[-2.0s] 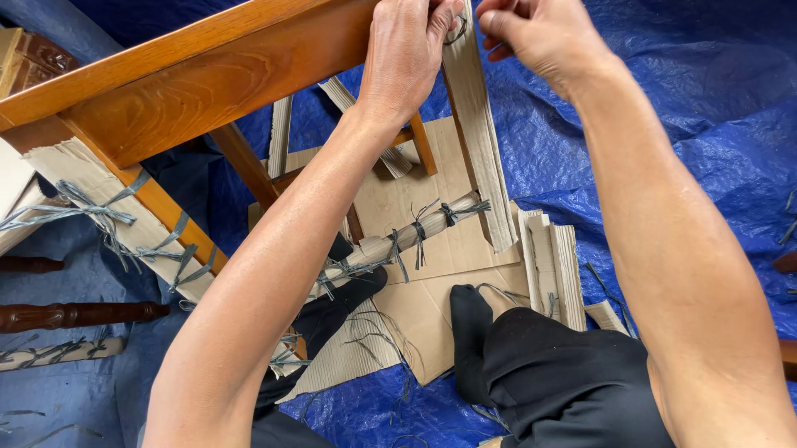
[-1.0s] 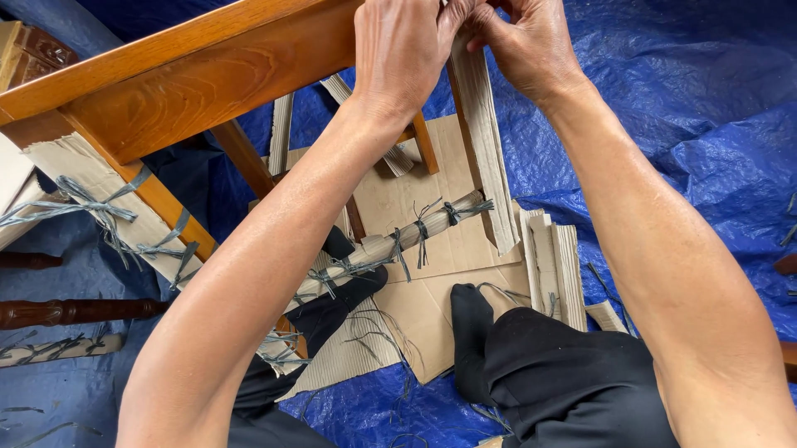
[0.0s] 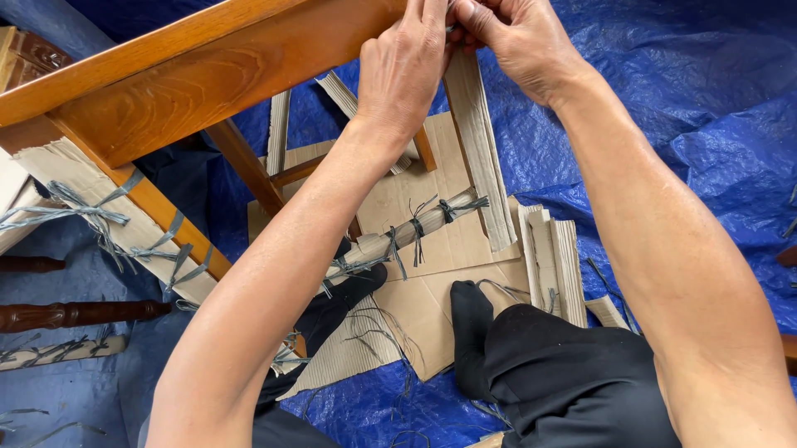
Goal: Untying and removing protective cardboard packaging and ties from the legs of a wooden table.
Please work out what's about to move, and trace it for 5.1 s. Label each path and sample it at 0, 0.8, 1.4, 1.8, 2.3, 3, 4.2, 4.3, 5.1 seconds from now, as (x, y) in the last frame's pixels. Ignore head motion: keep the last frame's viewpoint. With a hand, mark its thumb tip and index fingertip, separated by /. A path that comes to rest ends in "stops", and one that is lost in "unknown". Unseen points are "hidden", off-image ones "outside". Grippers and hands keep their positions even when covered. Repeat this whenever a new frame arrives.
long corrugated cardboard strip: (474, 115) (483, 110) (482, 111) (485, 119) (483, 125) (478, 126) (478, 114) (479, 112) (476, 89)
gray plastic tie: (452, 25) (470, 12) (478, 30) (468, 18) (471, 12) (458, 8) (459, 24) (461, 21) (469, 10)
left hand: (441, 30)/outside (444, 26)/(433, 26) outside/(450, 19) outside/(445, 19) (459, 11)/(445, 27) (455, 14)/(437, 18) (454, 32)/(438, 22) (450, 33)/(438, 26) (460, 35)/(442, 28)
right hand: (457, 7)/(445, 18) (463, 17)/(460, 12) (456, 14)/(469, 15) (485, 16)/(494, 24) outside/(496, 11) outside/(469, 2) outside/(484, 9) outside/(478, 15) (450, 71)/(465, 63)

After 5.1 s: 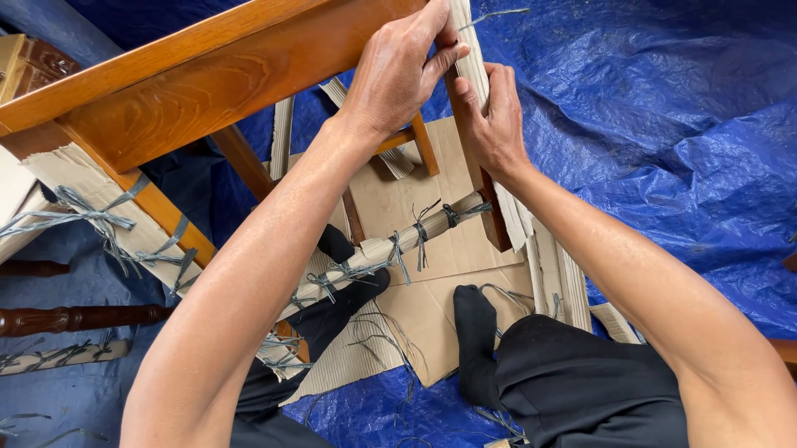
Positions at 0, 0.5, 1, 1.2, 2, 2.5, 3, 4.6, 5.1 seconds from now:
long corrugated cardboard strip: (479, 100) (464, 117) (471, 130) (470, 127) (479, 130) stops
gray plastic tie: (473, 22) (466, 14) (462, 23) (458, 29) (446, 27) (450, 17) (456, 29) (464, 33) (467, 29)
left hand: (464, 47)/(446, 41) (452, 47)/(436, 37) (451, 51)/(436, 40) (439, 44)/(426, 33) (447, 30)/(427, 28) (436, 7)/(444, 2) (452, 35)/(443, 22) (462, 18)/(461, 10) (451, 21)/(458, 4)
right hand: (454, 82)/(469, 73) (473, 44)/(462, 28) (482, 10)/(480, 29) (485, 10)/(477, 22) (446, 10)/(451, 17) (461, 12)/(453, 23) (460, 36)/(460, 31) (477, 22)/(479, 27) (466, 33)/(479, 36)

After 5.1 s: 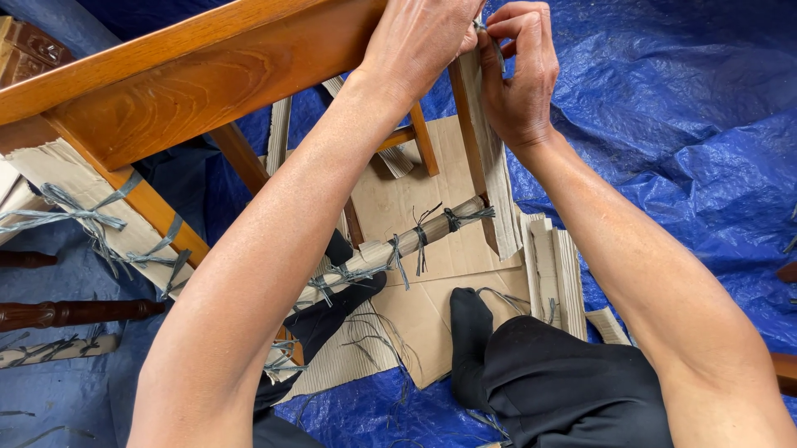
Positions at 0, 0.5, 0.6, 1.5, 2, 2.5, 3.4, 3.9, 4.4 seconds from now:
gray plastic tie: hidden hidden hidden hidden hidden hidden (507, 89) (510, 60) (508, 80)
left hand: (464, 18)/(472, 2) (466, 14)/outside (466, 15)/outside (401, 386)/(394, 358) (387, 439)/(379, 413) outside (456, 115)/(445, 81) (428, 94)/(429, 102) (448, 109)/(436, 116)
right hand: (481, 31)/(494, 34) (493, 41)/(500, 40) (494, 39)/(503, 39) (552, 250)/(548, 253) (514, 323)/(523, 308) (535, 310)/(540, 301) (507, 94)/(508, 101) (538, 60)/(526, 63) (538, 87)/(539, 84)

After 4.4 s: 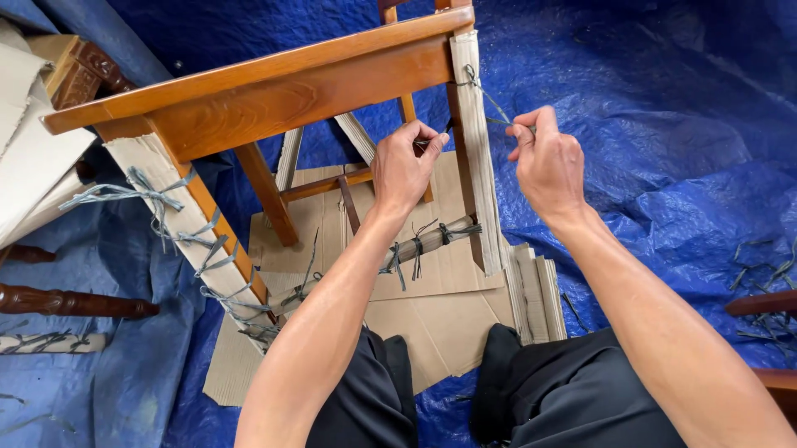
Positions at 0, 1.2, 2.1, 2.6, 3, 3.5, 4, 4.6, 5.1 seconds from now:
gray plastic tie: (496, 117) (478, 110) (480, 112) (478, 119) (472, 117) (476, 116) (489, 109) stops
left hand: (445, 135)/(435, 140) (475, 116)/(473, 108) (480, 121)/(471, 117) (486, 118)/(477, 110) (462, 119)/(466, 115) (470, 104)/(472, 124) (447, 94)/(453, 108) stops
right hand: (519, 124)/(520, 122) (489, 119)/(484, 106) (483, 111)/(483, 110) (472, 127)/(470, 119) (474, 124)/(472, 120) (480, 122)/(484, 117) (510, 108)/(504, 118) (488, 138)/(483, 135) (471, 159)/(481, 155)

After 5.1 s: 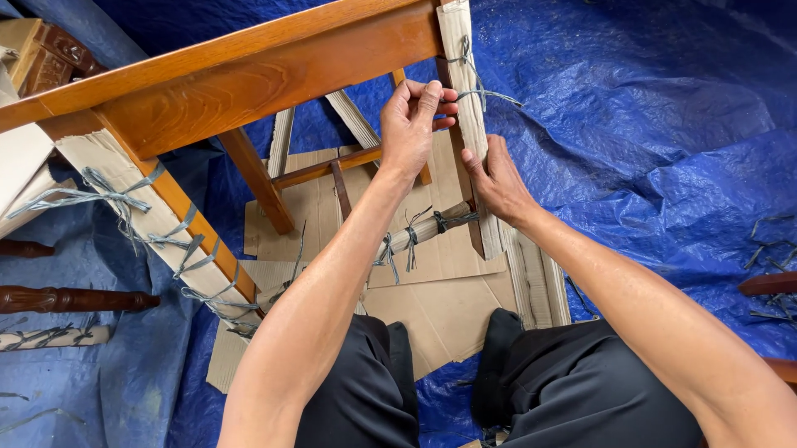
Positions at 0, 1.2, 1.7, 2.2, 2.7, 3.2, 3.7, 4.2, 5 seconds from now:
gray plastic tie: (478, 92) (472, 88) (477, 86) (471, 86) (456, 78) (457, 80) (458, 83) (459, 83) (461, 74)
left hand: (434, 82)/(439, 97) (447, 91)/(439, 101) (452, 87)/(440, 97) (450, 90)/(439, 96) (453, 87)/(440, 93) (473, 73)/(464, 73) (451, 86)/(442, 86) (446, 70)/(447, 59) (445, 67)/(455, 54)
right hand: (464, 150)/(477, 144) (486, 76)/(478, 80) (480, 95)/(481, 90) (477, 85)/(477, 85) (465, 76)/(469, 78) (462, 86)/(461, 77) (464, 78)/(458, 84) (472, 75)/(464, 81) (476, 71)/(472, 81)

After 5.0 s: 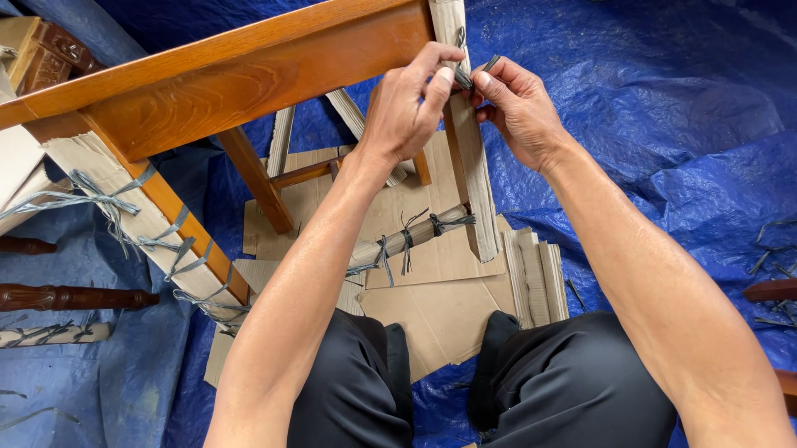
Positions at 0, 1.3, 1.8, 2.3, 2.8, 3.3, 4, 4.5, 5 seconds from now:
gray plastic tie: (463, 77) (475, 91) (475, 94) (472, 95) (475, 84) stops
gray plastic tie: (575, 295) (575, 295) (575, 295) (575, 295) (575, 295) (580, 279) (585, 264) (535, 194) (501, 148)
left hand: (447, 71)/(457, 56) (467, 75)/(475, 68) (462, 81)/(460, 81) (453, 80)/(454, 79) (456, 99)/(466, 77) (459, 116)/(458, 100) (426, 122)/(432, 93) (439, 148)/(441, 131) (434, 127)/(441, 124)
right hand: (479, 74)/(475, 84) (478, 89)/(483, 84) (478, 88)/(482, 86) (478, 97)/(484, 100) (523, 202)/(530, 199) (572, 265)/(574, 260) (579, 270)/(585, 271) (501, 133)/(497, 135) (490, 120)/(486, 124)

